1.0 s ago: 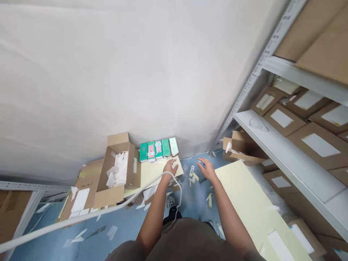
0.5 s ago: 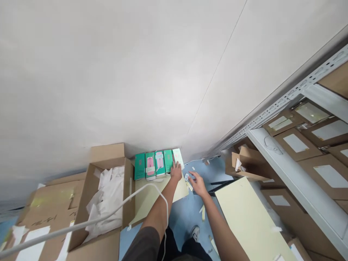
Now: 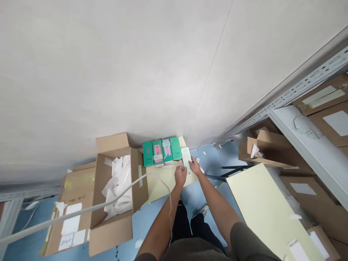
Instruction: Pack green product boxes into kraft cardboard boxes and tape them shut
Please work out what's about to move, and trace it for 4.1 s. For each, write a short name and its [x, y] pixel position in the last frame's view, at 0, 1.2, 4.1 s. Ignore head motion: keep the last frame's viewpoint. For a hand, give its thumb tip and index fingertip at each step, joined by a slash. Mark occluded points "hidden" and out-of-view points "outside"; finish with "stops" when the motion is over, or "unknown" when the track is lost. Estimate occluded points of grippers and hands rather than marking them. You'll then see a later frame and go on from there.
pale green product box: [186, 159] [283, 184] [280, 203]
left hand: [185, 168]/[185, 166] [277, 194]/[273, 188] [276, 209]/[288, 196]
right hand: [187, 160]/[187, 156] [282, 191]/[283, 184] outside

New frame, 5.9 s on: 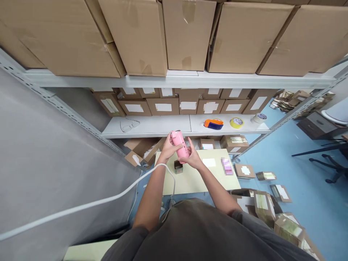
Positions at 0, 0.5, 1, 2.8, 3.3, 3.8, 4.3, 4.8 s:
pale green product box: [178, 167] [178, 167] [182, 163] [165, 161] [160, 157] stops
pink tumbler: [180, 146] [181, 150] [176, 156] [165, 157] hidden hidden hidden hidden
left hand: [183, 145]/[175, 131] [181, 145]/[172, 134] [177, 152]/[173, 147] [165, 163]/[163, 155] [159, 160]/[159, 151] [196, 153]/[200, 144] [201, 151]/[202, 144] [190, 154]/[191, 148]
right hand: [179, 159]/[188, 138] [180, 158]/[187, 140] [179, 168]/[183, 151] unknown

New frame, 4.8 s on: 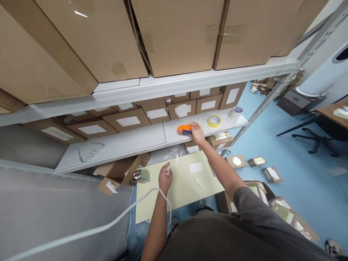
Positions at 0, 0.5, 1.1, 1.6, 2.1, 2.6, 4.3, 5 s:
orange and blue tape dispenser: [186, 129] [186, 166] [194, 182] [193, 183] [196, 183] stops
left hand: [169, 170]/[170, 163] [158, 181]/[161, 175] [163, 195]/[166, 188] [160, 197]/[164, 189] [128, 235]/[127, 224] outside unknown
right hand: [190, 134]/[189, 128] [187, 173]/[186, 167] [196, 188]/[193, 183] [189, 190]/[188, 182] [151, 203]/[148, 193] outside unknown

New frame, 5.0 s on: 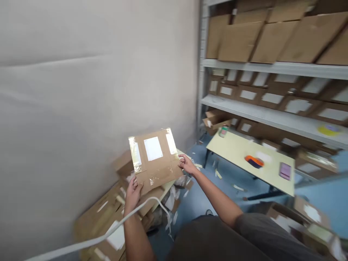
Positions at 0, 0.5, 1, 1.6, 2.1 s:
orange and blue tape dispenser: [254, 161] [254, 161] [254, 161] [255, 157] [266, 157]
kraft cardboard box with white labels: [156, 158] [237, 135] [240, 121] [248, 126] [252, 134]
left hand: [143, 182]/[138, 174] [215, 145]/[212, 139] [231, 132]/[230, 129] [237, 139]/[235, 136] [248, 145]/[243, 140]
right hand: [178, 166]/[177, 158] [243, 155]/[244, 151] [240, 148]/[242, 147] [255, 165]/[251, 162] [247, 158]/[246, 150]

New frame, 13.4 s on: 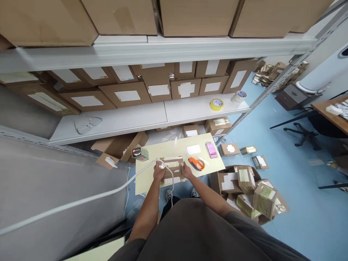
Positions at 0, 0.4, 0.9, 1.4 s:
left hand: [167, 166]/[156, 160] [160, 160]/[156, 159] unknown
right hand: [182, 165]/[184, 162] [182, 159]/[183, 160] [180, 170]/[181, 164] [187, 170]/[187, 163]

